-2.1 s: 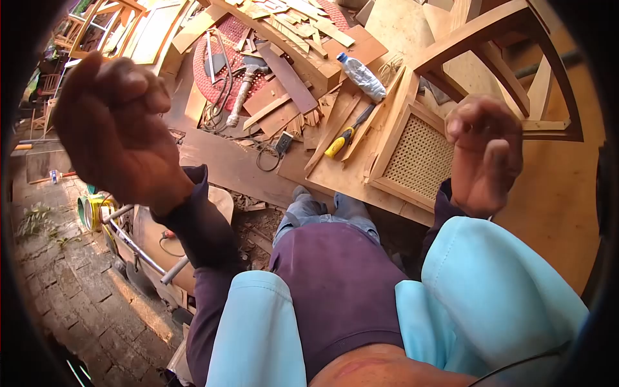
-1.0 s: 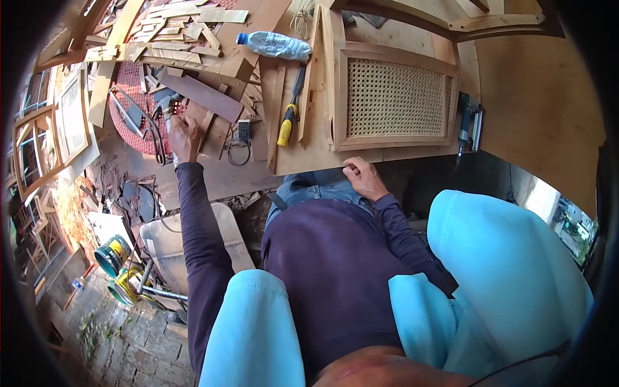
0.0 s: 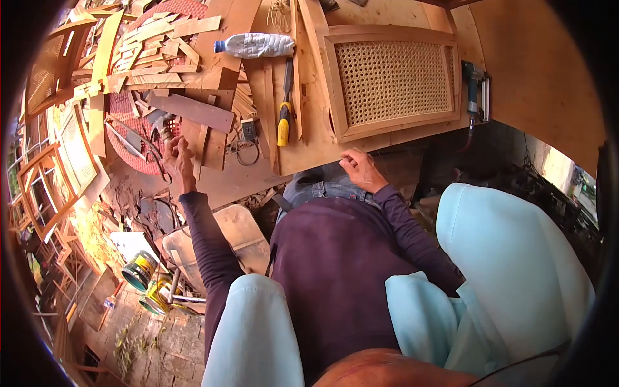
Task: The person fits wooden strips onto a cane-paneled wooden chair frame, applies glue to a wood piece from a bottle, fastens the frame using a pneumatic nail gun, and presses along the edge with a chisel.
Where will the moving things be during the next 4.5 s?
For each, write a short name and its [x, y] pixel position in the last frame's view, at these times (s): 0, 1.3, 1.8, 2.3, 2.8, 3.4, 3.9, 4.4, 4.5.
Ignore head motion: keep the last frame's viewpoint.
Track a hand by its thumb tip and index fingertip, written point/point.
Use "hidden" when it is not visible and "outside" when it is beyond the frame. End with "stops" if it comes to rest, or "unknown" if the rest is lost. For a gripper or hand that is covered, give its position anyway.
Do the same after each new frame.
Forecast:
small flat brown rectangular piece: hidden [304, 126] [326, 156] [323, 153] hidden hidden hidden hidden hidden
left hand: [183, 138]/[182, 138] [184, 136]/[186, 139] [187, 137]/[189, 136] [183, 141]/[184, 143] [184, 144]/[182, 144] [133, 141]/[134, 139] [115, 93]/[110, 91] [111, 91]/[105, 85] [108, 92]/[106, 86]
right hand: [342, 163]/[344, 158] [307, 132]/[304, 120] [336, 166]/[343, 153] [318, 166]/[325, 144] [276, 115]/[269, 89] [199, 90]/[198, 53] [199, 91]/[193, 49] [196, 92]/[191, 51] [197, 92]/[194, 60]

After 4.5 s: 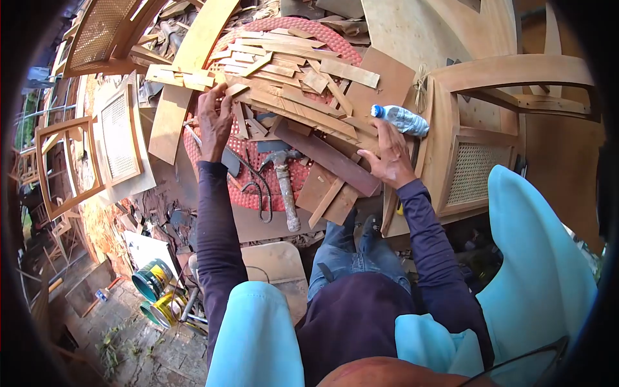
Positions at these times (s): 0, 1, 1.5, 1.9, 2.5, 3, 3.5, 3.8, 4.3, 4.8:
tiny wood sliver: hidden hidden hidden [310, 76] [343, 77] [420, 216] [451, 252] [474, 261] [495, 249] hidden
left hand: [228, 96]/[224, 85] [313, 79]/[317, 64] [302, 58]/[298, 54] [302, 82]/[298, 83] [340, 82]/[334, 81] [414, 220]/[415, 218] [454, 251]/[449, 249] [477, 263]/[475, 260] [494, 249]/[492, 247] [512, 200]/[513, 197]
right hand: [362, 152]/[374, 121] [367, 152]/[377, 125] [366, 150]/[378, 127] [366, 149]/[377, 130] [369, 148]/[377, 129] [420, 218]/[420, 217] [450, 253]/[451, 252] [470, 262]/[470, 260] [498, 252]/[497, 250] [501, 231]/[498, 228]

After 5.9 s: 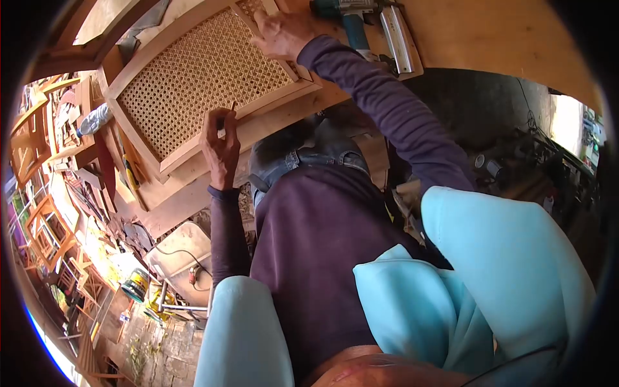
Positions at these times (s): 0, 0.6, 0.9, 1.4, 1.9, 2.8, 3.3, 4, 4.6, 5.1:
long narrow wooden strip: [264, 42] [230, 49] [218, 58] [203, 56] stops
tiny wood sliver: [233, 105] [227, 108] [229, 109] [260, 86] [295, 95] [291, 94] [287, 88] [295, 93] [287, 94] [291, 86]
left hand: [231, 115]/[229, 114] [230, 113]/[227, 114] [228, 116]/[227, 116] [255, 93]/[253, 91] [283, 104]/[283, 98] [280, 106]/[280, 100] [278, 93]/[279, 89] [285, 100]/[288, 96] [282, 102]/[284, 95] [280, 97]/[283, 92]
right hand: [258, 36]/[266, 22] [231, 55]/[233, 37] [193, 41]/[203, 34] [308, 36]/[316, 32] [312, 98]/[315, 71] [299, 97]/[295, 79] [309, 95]/[314, 71] [286, 49]/[292, 16] [281, 43]/[273, 13] [279, 42]/[271, 17]

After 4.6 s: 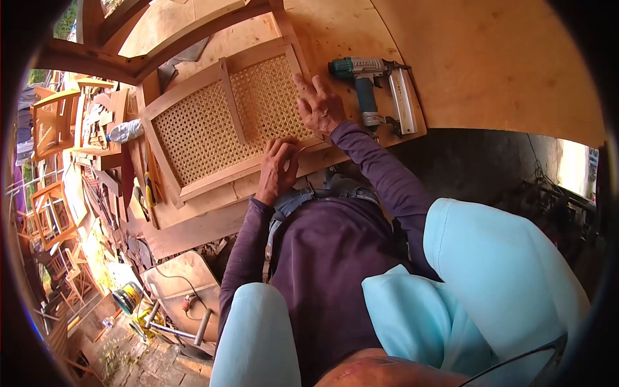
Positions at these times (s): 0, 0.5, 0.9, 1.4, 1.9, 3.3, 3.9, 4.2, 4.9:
long narrow wooden strip: [233, 101] [233, 101] [233, 101] [233, 101] [231, 101] [282, 106] [279, 106] stops
tiny wood sliver: [301, 149] [303, 142] [264, 133] [219, 124] hidden [222, 128] stops
left hand: [296, 155]/[298, 149] [294, 151]/[297, 146] [316, 184]/[319, 179] [214, 131]/[213, 131] [238, 97]/[224, 101] [287, 95]/[277, 113] [280, 93]/[280, 111] [280, 95]/[278, 110] [285, 95]/[277, 103]

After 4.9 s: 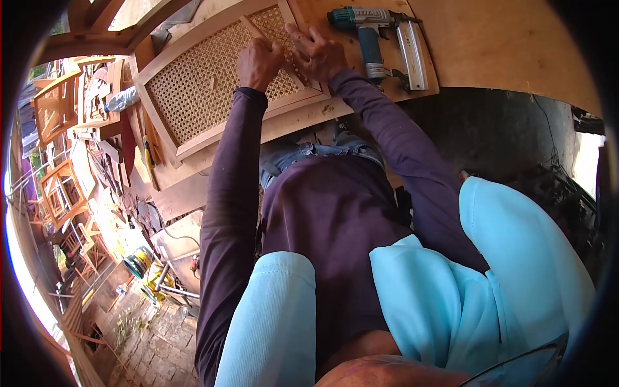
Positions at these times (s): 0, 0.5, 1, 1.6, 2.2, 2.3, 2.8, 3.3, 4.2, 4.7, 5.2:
left hand: [278, 45]/[271, 54] [283, 42]/[275, 49] [282, 48]/[276, 55] [276, 48]/[275, 60] [274, 48]/[267, 54] [275, 50]/[269, 55] [281, 50]/[272, 51] [278, 48]/[270, 54] [288, 61]/[275, 65] [291, 60]/[272, 63] [287, 49]/[282, 50]
right hand: [294, 52]/[287, 25] [294, 53]/[287, 27] [295, 52]/[288, 24] [296, 53]/[289, 25] [241, 21]/outside [235, 27]/outside [242, 24]/outside [244, 26]/[243, 0] [245, 25]/outside [246, 19]/outside [296, 55]/[302, 21]

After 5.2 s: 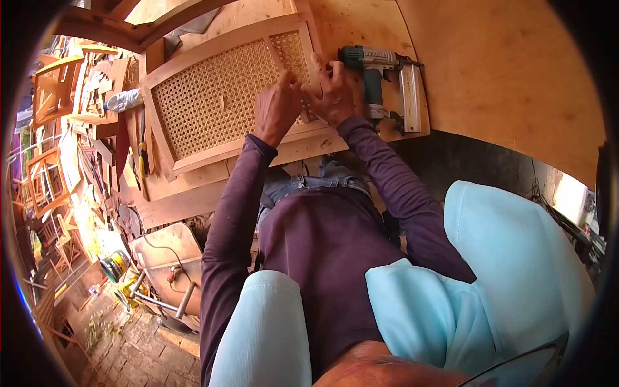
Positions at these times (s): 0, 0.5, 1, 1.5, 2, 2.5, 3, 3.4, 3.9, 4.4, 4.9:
left hand: [299, 83]/[294, 82] [316, 63]/[307, 64] [314, 60]/[303, 57] [312, 65]/[304, 41] [277, 65]/[273, 54] [227, 106]/[219, 106] [311, 115]/[314, 112] [319, 121]/[324, 119] [319, 121]/[327, 120] [315, 134]/[325, 124] [322, 147]/[327, 123]

